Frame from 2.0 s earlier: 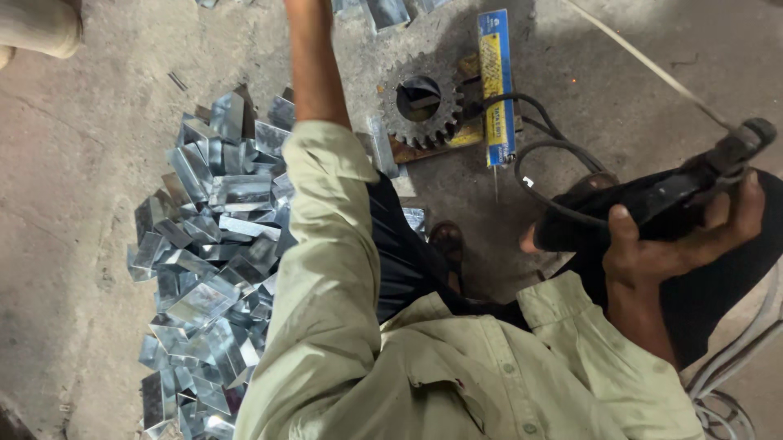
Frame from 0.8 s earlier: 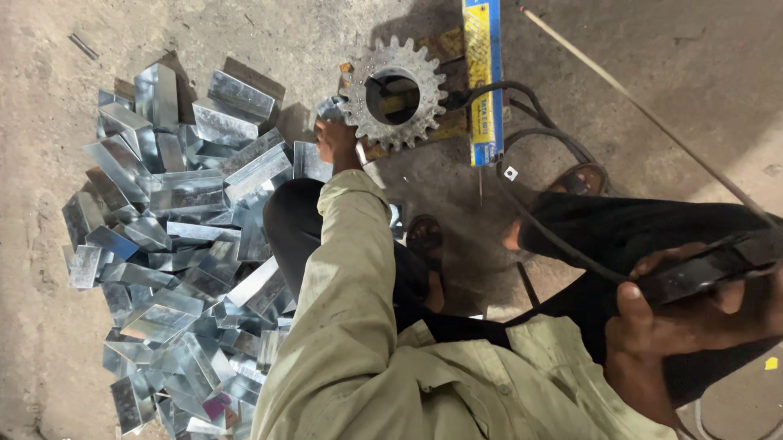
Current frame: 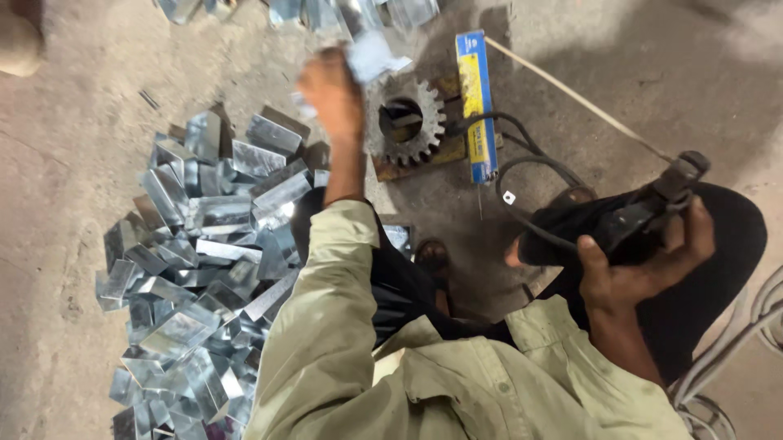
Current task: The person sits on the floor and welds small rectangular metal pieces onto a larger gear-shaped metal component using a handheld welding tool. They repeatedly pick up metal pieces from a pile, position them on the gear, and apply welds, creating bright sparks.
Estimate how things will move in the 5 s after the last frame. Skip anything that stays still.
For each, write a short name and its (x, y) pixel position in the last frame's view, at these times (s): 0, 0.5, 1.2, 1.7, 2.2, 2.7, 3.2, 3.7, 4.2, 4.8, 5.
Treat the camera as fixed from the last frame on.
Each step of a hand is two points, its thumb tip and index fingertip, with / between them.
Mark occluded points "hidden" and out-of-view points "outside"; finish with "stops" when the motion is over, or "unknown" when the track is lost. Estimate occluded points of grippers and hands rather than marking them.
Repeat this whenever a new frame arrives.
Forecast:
black welding electrode holder with rod: (646, 210) (630, 240) (592, 246) (582, 238) (594, 239) (592, 235) (616, 231) (602, 237) (606, 232) (603, 235) (601, 236)
shiny rectangular metal piece: (361, 64) (402, 132) (399, 130) (402, 116) (402, 112) (405, 106) (408, 108) (411, 110) (406, 103) (401, 96) (401, 96)
left hand: (340, 67)/(341, 40) (389, 122)/(392, 93) (384, 137)/(388, 109) (391, 149)/(383, 106) (401, 155)/(384, 106) (405, 149)/(387, 106) (414, 148)/(396, 110) (400, 157)/(377, 130) (355, 146)/(334, 140) (340, 142)/(332, 145) (339, 142)/(336, 147)
right hand: (583, 236)/(694, 213) (579, 250)/(673, 223) (547, 260)/(621, 229) (542, 255)/(610, 225) (554, 254)/(625, 221) (552, 251)/(622, 220) (564, 253)/(642, 221) (560, 253)/(634, 223) (565, 254)/(643, 220) (561, 253)/(634, 219) (558, 254)/(630, 221)

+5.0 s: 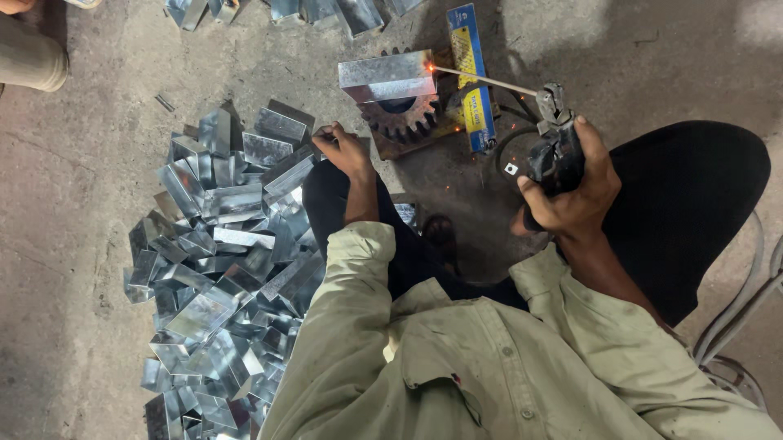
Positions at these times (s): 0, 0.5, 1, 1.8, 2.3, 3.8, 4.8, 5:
black welding electrode holder with rod: (558, 145) (562, 147) (584, 139) (612, 127) (546, 144) (548, 140) (568, 129) (568, 127)
shiny rectangular metal piece: (387, 76) (387, 76) (387, 76) (385, 46) (385, 77) (386, 81) (383, 90) (393, 65)
left hand: (335, 123)/(333, 129) (338, 120)/(337, 128) (345, 121)/(346, 122) (376, 50)/(372, 38) (382, 59)/(380, 45) (386, 141)/(384, 138) (375, 101)/(344, 74) (387, 67)/(361, 18)
right hand: (525, 175)/(579, 122) (528, 178)/(584, 126) (544, 169)/(619, 120) (559, 163)/(650, 127) (508, 174)/(565, 123) (512, 171)/(570, 120) (529, 162)/(601, 117) (526, 157)/(598, 114)

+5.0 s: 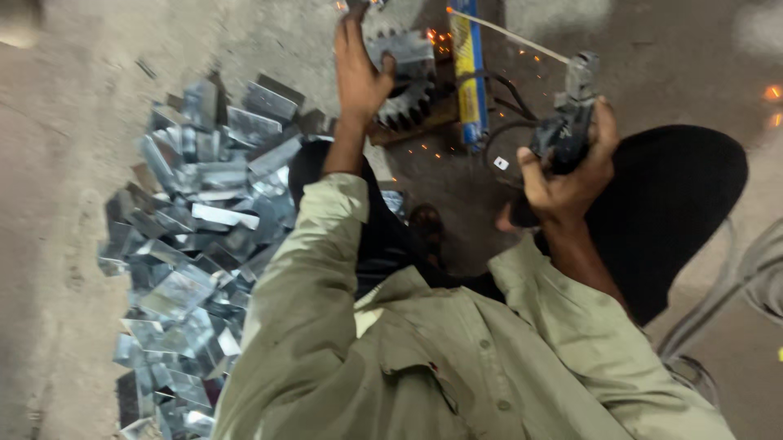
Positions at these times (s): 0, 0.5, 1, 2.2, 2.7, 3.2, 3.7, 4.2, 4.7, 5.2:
black welding electrode holder with rod: (571, 119) (560, 121) (552, 122) (558, 124) (557, 123) (561, 123) (564, 123) (587, 118) (577, 119) (577, 117)
shiny rectangular metal piece: (394, 55) (392, 66) (393, 70) (393, 70) (393, 70) (393, 70) (393, 70) (393, 70) (397, 67) (376, 47)
left hand: (388, 57)/(361, 6) (395, 83)/(375, 29) (399, 148)/(391, 130) (395, 145)/(392, 128) (397, 146)/(392, 129) (398, 146)/(392, 129) (399, 140)/(394, 125) (395, 136)/(386, 119) (409, 86)/(391, 24) (374, 70)/(382, 52)
right hand: (528, 149)/(602, 105) (519, 153)/(584, 96) (514, 155)/(575, 100) (518, 155)/(580, 104) (519, 154)/(577, 102) (520, 154)/(580, 103) (520, 156)/(582, 104) (543, 153)/(620, 110) (534, 145)/(607, 102) (533, 146)/(607, 99)

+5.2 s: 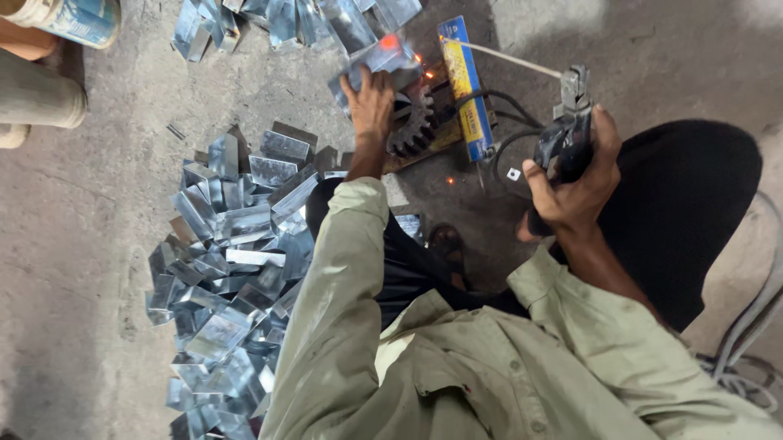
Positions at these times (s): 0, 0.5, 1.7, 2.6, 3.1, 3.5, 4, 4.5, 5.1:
black welding electrode holder with rod: (570, 132) (574, 132) (550, 149) (530, 148) (528, 146) (536, 140) (554, 141) (548, 148) (533, 143)
shiny rectangular metal piece: (374, 71) (380, 93) (380, 82) (381, 81) (384, 83) (389, 76) (389, 79) (384, 102) (383, 101)
left hand: (374, 92)/(380, 75) (387, 119)/(389, 111) (384, 123)/(383, 85) (397, 121)/(390, 97) (398, 118)/(392, 98) (401, 120)/(393, 97) (393, 93)/(388, 91) (378, 104)/(377, 101) (371, 87)/(377, 83)
right hand: (530, 162)/(598, 113) (534, 161)/(600, 116) (512, 177)/(569, 124) (496, 177)/(550, 127) (499, 175)/(546, 125) (505, 176)/(559, 123) (513, 171)/(578, 121) (514, 172)/(583, 118) (499, 177)/(559, 119)

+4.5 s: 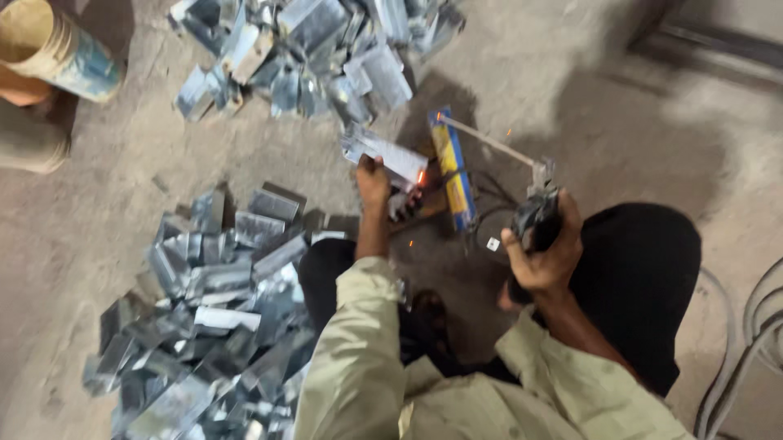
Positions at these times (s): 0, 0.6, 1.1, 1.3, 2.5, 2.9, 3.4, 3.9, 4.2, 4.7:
black welding electrode holder with rod: (538, 214) (525, 209) (525, 199) (520, 206) (525, 202) (523, 203) (521, 201) (530, 198) (526, 199) (523, 198)
shiny rectangular metal piece: (385, 155) (385, 153) (396, 144) (390, 148) (389, 136) stops
left hand: (380, 156)/(379, 152) (377, 139)/(383, 137) (400, 156)/(395, 132) (389, 150)/(390, 129) (406, 191)/(402, 187) (406, 195)/(403, 189) (409, 194)/(404, 188) (408, 195)/(405, 190) (409, 196)/(404, 188) (411, 197)/(409, 193)
right hand: (506, 231)/(570, 193) (491, 233)/(548, 192) (486, 218)/(542, 178) (486, 218)/(530, 182) (491, 221)/(527, 185) (490, 221)/(528, 185) (489, 221)/(524, 185) (492, 218)/(524, 194) (491, 216)/(532, 185) (491, 217)/(526, 186)

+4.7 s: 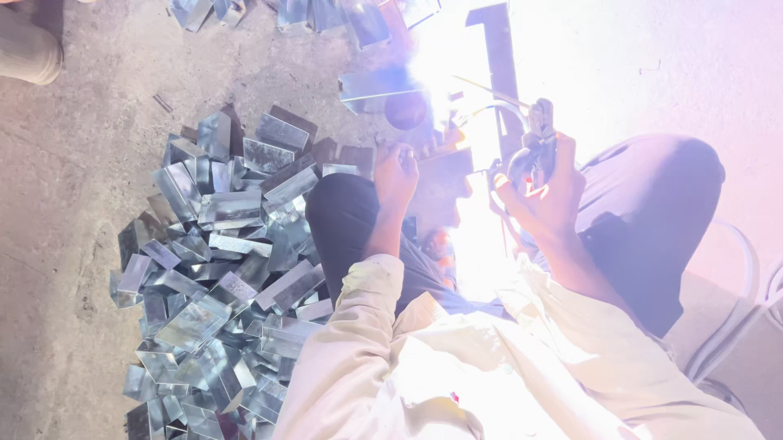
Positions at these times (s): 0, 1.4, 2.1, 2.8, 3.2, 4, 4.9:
black welding electrode holder with rod: (536, 153) (568, 153) (534, 144) (523, 119) (529, 121) (518, 136) (522, 137)
shiny rectangular metal piece: hidden hidden hidden (263, 174) (379, 96) (373, 94) (373, 94)
right hand: (499, 175)/(539, 140) (532, 174)/(571, 143) (511, 163)/(547, 118) (492, 132)/(526, 97) (490, 142)/(531, 99) (487, 160)/(525, 114) (489, 161)/(530, 111)

